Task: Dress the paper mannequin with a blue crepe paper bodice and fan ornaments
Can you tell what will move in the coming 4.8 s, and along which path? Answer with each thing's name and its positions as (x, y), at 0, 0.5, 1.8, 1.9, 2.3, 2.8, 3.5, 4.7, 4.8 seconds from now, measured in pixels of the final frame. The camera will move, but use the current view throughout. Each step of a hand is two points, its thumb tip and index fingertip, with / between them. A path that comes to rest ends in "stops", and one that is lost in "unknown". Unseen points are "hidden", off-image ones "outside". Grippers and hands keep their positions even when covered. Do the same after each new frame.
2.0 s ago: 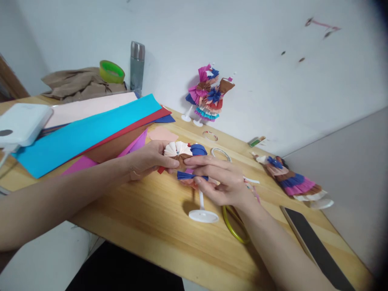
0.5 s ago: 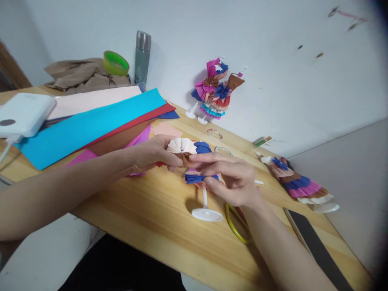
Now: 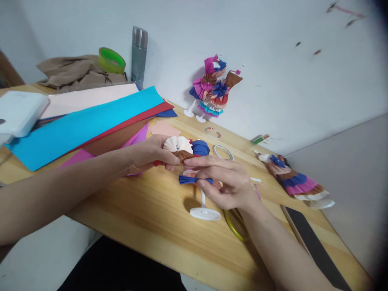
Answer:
cream and brown pleated paper fan ornament: (178, 149) (179, 147) (179, 157) (179, 157) (178, 154) (180, 155) (178, 158) stops
left hand: (181, 166)/(187, 158) (187, 164)/(187, 157) (176, 175)/(185, 165) (176, 176)/(184, 166) (174, 174)/(186, 164) (177, 174)/(188, 164) (173, 177)/(180, 169) (178, 178)/(180, 171) (178, 178)/(180, 172)
right hand: (199, 179)/(194, 185) (198, 177)/(193, 183) (196, 181)/(195, 189) (196, 181)/(195, 188) (196, 184)/(193, 194) (195, 182)/(192, 190) (195, 184)/(194, 192) stops

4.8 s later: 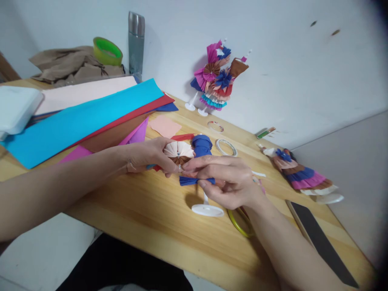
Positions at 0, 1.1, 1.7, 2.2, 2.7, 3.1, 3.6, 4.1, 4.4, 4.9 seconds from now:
cream and brown pleated paper fan ornament: (179, 154) (182, 156) (184, 157) (176, 167) (181, 153) (180, 148) (179, 147) (174, 142) (175, 136) (175, 128)
blue pleated crepe paper piece: (196, 181) (208, 173) (212, 172) (203, 182) (209, 178) (199, 177) (198, 167) (199, 159) (210, 145) (196, 156)
left hand: (178, 175)/(180, 168) (180, 177)/(183, 167) (187, 157)/(185, 163) (182, 170)/(174, 170) (185, 155)/(181, 156) (187, 147)/(184, 151) (186, 147)/(184, 150) (182, 143)/(182, 143) (183, 136)/(182, 135) (187, 126)/(182, 128)
right hand: (198, 180)/(197, 188) (212, 172)/(212, 182) (214, 170)/(215, 180) (206, 178)/(205, 189) (211, 175)/(211, 186) (202, 174)/(202, 184) (200, 166)/(200, 176) (202, 157)/(204, 165) (218, 143)/(220, 151) (197, 154)/(203, 163)

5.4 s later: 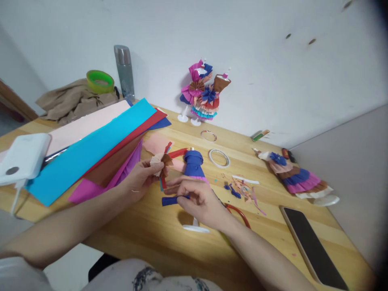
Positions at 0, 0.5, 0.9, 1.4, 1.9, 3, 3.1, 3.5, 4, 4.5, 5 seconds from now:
cream and brown pleated paper fan ornament: (161, 165) (167, 170) (167, 174) (171, 181) (171, 182) (171, 184) (171, 184) (171, 183) (172, 182) (171, 180) (179, 165)
blue pleated crepe paper piece: (173, 200) (185, 186) (189, 187) (180, 190) (179, 188) (177, 193) (177, 193) (176, 193) (178, 191) (177, 189) (187, 170)
left hand: (169, 164)/(169, 167) (175, 174)/(171, 179) (174, 174)/(176, 175) (182, 186)/(177, 190) (182, 189)/(178, 191) (179, 191)/(179, 194) (180, 192)/(179, 194) (182, 194)/(179, 197) (180, 191)/(176, 194) (180, 189)/(178, 191) (195, 175)/(185, 171)
right hand: (176, 198)/(183, 206) (187, 185)/(189, 193) (191, 187)/(191, 190) (182, 188)/(182, 191) (179, 186)/(179, 189) (177, 190)/(186, 189) (176, 190)/(186, 188) (176, 187)/(185, 186) (175, 187)/(185, 183) (174, 183)/(184, 183) (177, 177)/(187, 177)

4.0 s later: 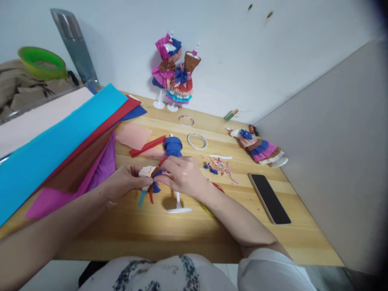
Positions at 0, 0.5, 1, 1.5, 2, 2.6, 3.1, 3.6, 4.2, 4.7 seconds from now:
cream and brown pleated paper fan ornament: (149, 174) (148, 172) (152, 155) (171, 144) (169, 147) (168, 148) (170, 148) (170, 147) (166, 143) (167, 145)
blue pleated crepe paper piece: (156, 181) (156, 179) (163, 158) (182, 145) (179, 146) stops
left hand: (157, 181)/(155, 185) (156, 179)/(156, 181) (169, 162)/(160, 160) (184, 147)/(180, 145) (179, 147)/(175, 149) (179, 151)/(174, 154) (179, 153)/(175, 151) (180, 152)/(175, 153) (176, 143)/(177, 143) (180, 147)/(178, 147)
right hand: (152, 178)/(163, 172) (152, 174)/(162, 172) (153, 168)/(164, 166) (177, 150)/(181, 155) (180, 148)/(182, 155) (177, 151)/(181, 158) (175, 151)/(180, 160) (174, 149)/(180, 159) (178, 147)/(181, 139) (178, 147)/(184, 152)

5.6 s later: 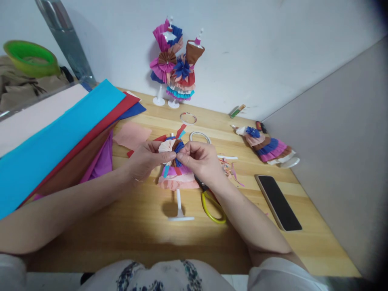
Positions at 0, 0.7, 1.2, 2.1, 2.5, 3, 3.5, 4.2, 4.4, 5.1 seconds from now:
cream and brown pleated paper fan ornament: (169, 150) (166, 147) (168, 150) (165, 149) (165, 150) (169, 154) (170, 156) (160, 142) (150, 144) (145, 176)
blue pleated crepe paper piece: (178, 153) (178, 150) (178, 150) (176, 149) (176, 149) (179, 157) (179, 160) (173, 147) (160, 152) (147, 191)
left hand: (180, 155)/(176, 155) (179, 148)/(180, 148) (180, 155)/(176, 154) (178, 149)/(177, 152) (176, 151)/(177, 151) (182, 161)/(180, 158) (183, 163)/(178, 160) (176, 144)/(173, 145) (166, 151)/(161, 152) (149, 191)/(146, 196)
right hand: (174, 154)/(180, 160) (177, 165)/(180, 159) (181, 158)/(175, 160) (171, 167)/(172, 157) (173, 162)/(171, 157) (175, 157)/(180, 156) (177, 159)/(180, 156) (179, 159)/(183, 150) (198, 144)/(202, 145) (164, 177)/(161, 177)

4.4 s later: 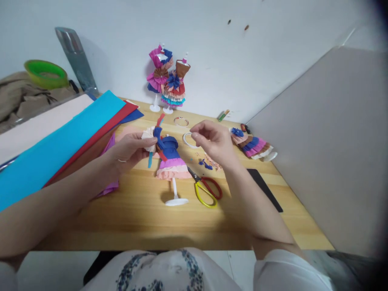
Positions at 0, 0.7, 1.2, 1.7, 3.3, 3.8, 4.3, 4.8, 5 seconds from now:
cream and brown pleated paper fan ornament: (151, 139) (141, 173) (139, 174) (139, 172) (140, 175) stops
blue pleated crepe paper piece: (159, 141) (148, 177) (147, 180) (146, 178) (141, 181) stops
thin white tape roll: (192, 140) (192, 140) (192, 140) (192, 140) (192, 141) (185, 135) (180, 143) (182, 146) (186, 139)
left hand: (163, 142)/(160, 144) (150, 178)/(148, 182) (150, 179)/(148, 183) (148, 176)/(147, 179) unknown
right hand: (187, 135)/(191, 137) (163, 167)/(160, 167) (150, 180)/(143, 169) (149, 173)/(144, 167) (195, 148)/(192, 148) (191, 145)/(192, 146) (186, 151)/(187, 155) (188, 147)/(186, 147) (217, 126)/(209, 129)

